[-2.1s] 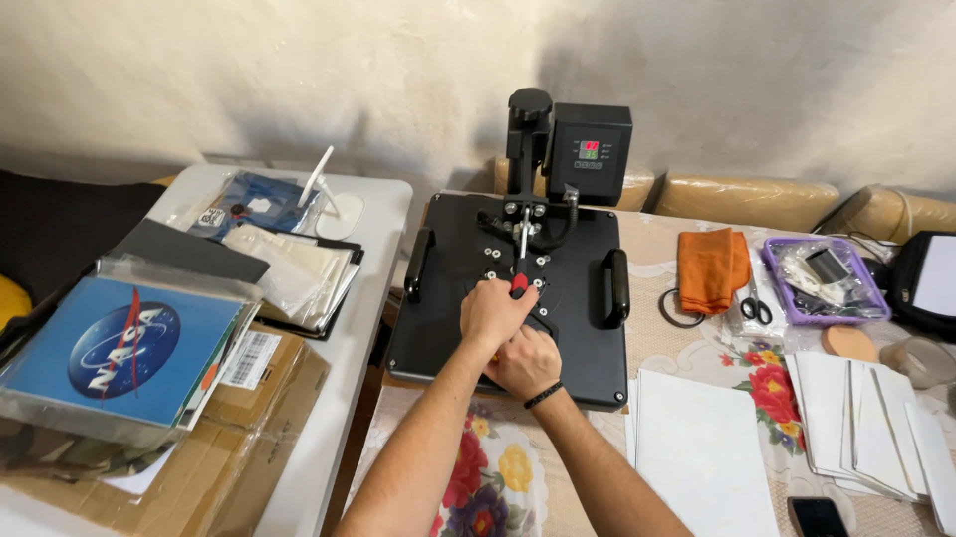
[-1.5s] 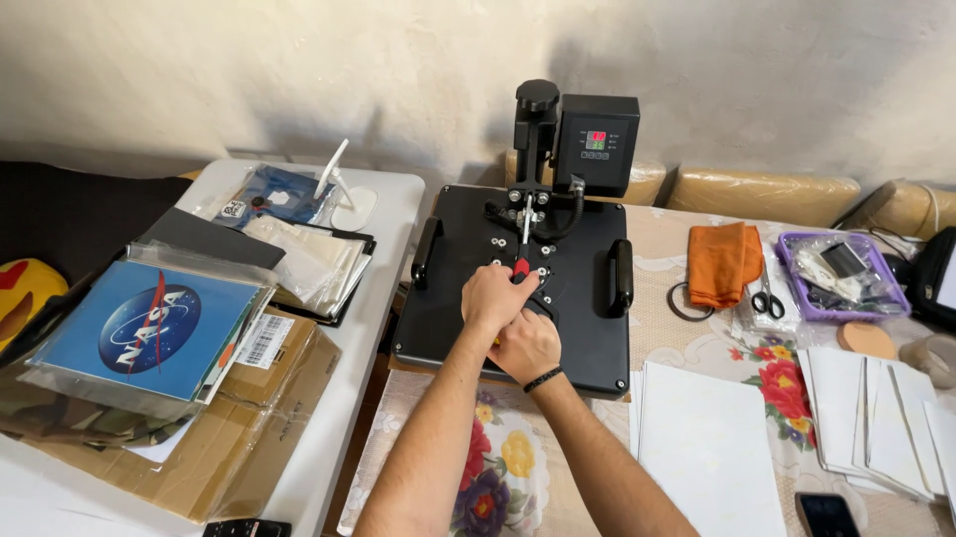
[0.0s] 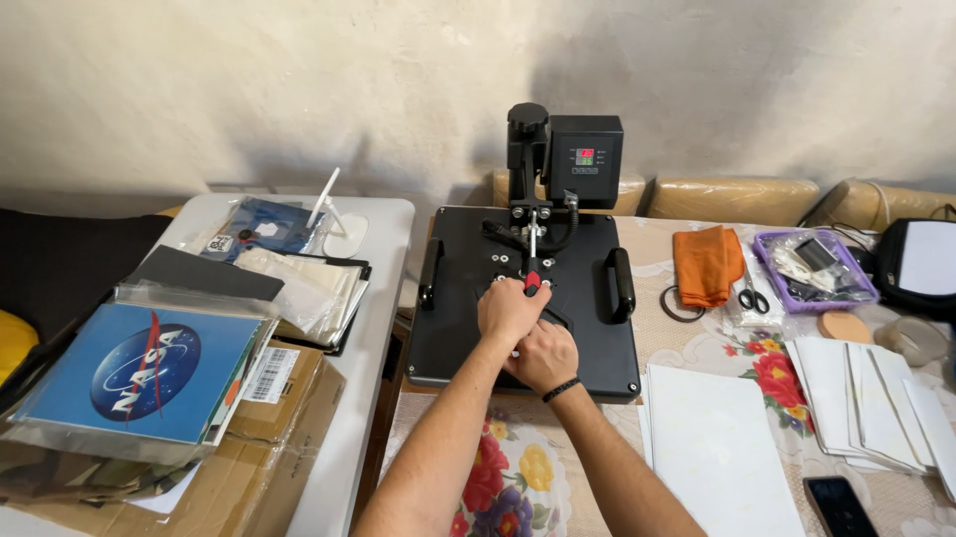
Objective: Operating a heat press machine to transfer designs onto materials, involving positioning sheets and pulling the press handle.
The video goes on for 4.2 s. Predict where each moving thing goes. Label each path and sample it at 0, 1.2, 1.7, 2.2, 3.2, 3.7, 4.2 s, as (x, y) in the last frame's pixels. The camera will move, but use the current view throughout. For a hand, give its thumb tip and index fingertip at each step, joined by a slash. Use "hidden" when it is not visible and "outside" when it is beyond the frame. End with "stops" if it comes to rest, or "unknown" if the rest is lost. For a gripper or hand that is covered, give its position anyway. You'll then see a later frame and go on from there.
right hand: (503, 347)/(524, 349) (501, 346)/(523, 348) (499, 345)/(522, 347) (500, 347)/(523, 348) (497, 347)/(522, 348) (499, 348)/(521, 346) (559, 322)/(567, 296)

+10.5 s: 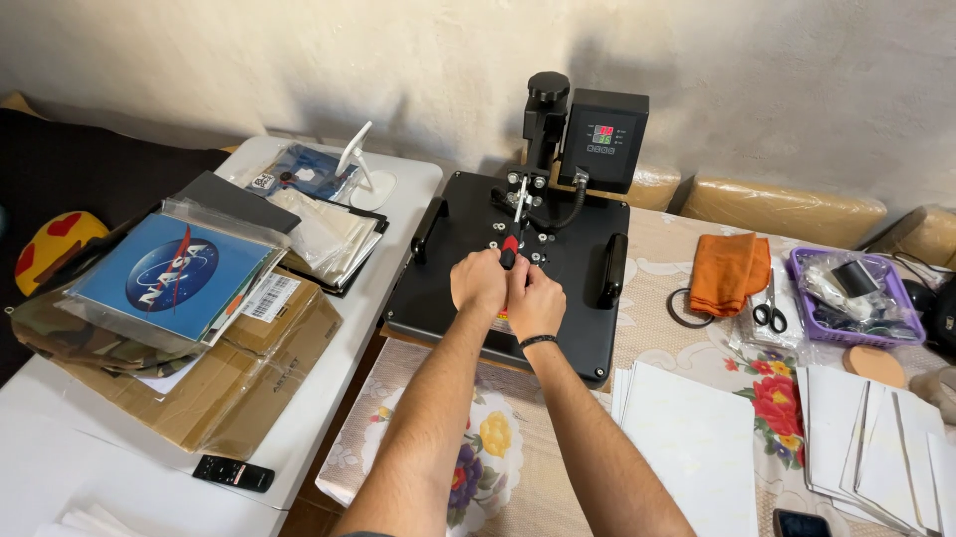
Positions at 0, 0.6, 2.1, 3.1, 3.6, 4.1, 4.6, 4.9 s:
left hand: (495, 263)/(507, 268) (497, 264)/(507, 267) (507, 274)/(505, 270) (498, 263)/(507, 267) (500, 264)/(505, 267) (506, 263)/(506, 267) (503, 239)/(499, 262) (505, 242)/(500, 264)

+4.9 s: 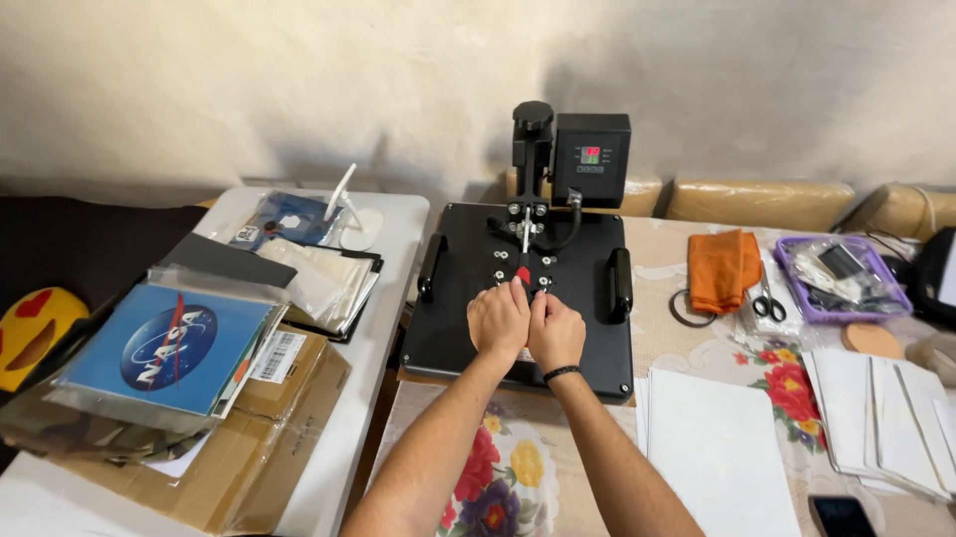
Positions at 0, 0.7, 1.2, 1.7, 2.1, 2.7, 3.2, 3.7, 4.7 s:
red and black press lever handle: (523, 306) (525, 301) (523, 295) (523, 298) (522, 306) (528, 307) (526, 238) (548, 128) (608, 80)
left hand: (518, 280)/(514, 301) (516, 280)/(512, 301) (515, 280)/(509, 299) (514, 300)/(506, 285) (426, 289)/(411, 279) (434, 260)/(419, 243) stops
right hand: (537, 294)/(535, 316) (536, 292)/(535, 311) (532, 288)/(532, 306) (533, 289)/(536, 285) (465, 332)/(487, 311) (458, 321)/(493, 305) (458, 217)/(497, 199) (481, 74)/(518, 96) (591, 160)/(607, 135)

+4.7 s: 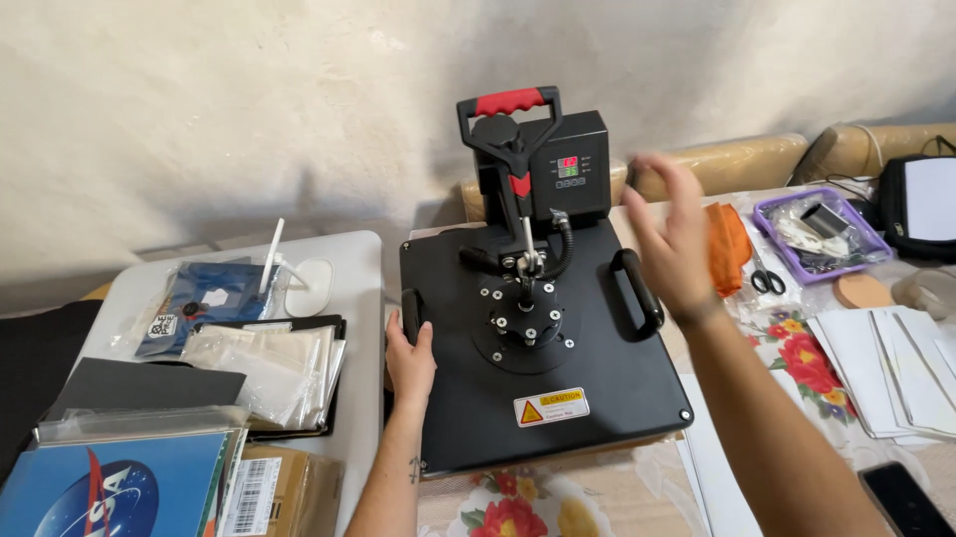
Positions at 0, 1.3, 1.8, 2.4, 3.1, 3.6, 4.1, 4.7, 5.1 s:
black heat press upper platen: (532, 340) (626, 242) (624, 216) stops
brown Teflon sheet: hidden (531, 360) (531, 360) (531, 360) (524, 355) (642, 526) (584, 522) (560, 522) (560, 522)
left hand: (427, 323)/(394, 312) (691, 294)/(610, 312) (694, 263)/(629, 285) (469, 479)/(457, 440) (416, 463)/(425, 442) outside (423, 433)/(426, 425) outside (388, 409)/(396, 409)
right hand: (624, 191)/(636, 155) (661, 513)/(662, 503) (663, 478)/(664, 467) (668, 437)/(668, 426) (698, 416)/(689, 412) outside (730, 378)/(730, 371) (677, 527)/(671, 499) (579, 345)/(587, 344)

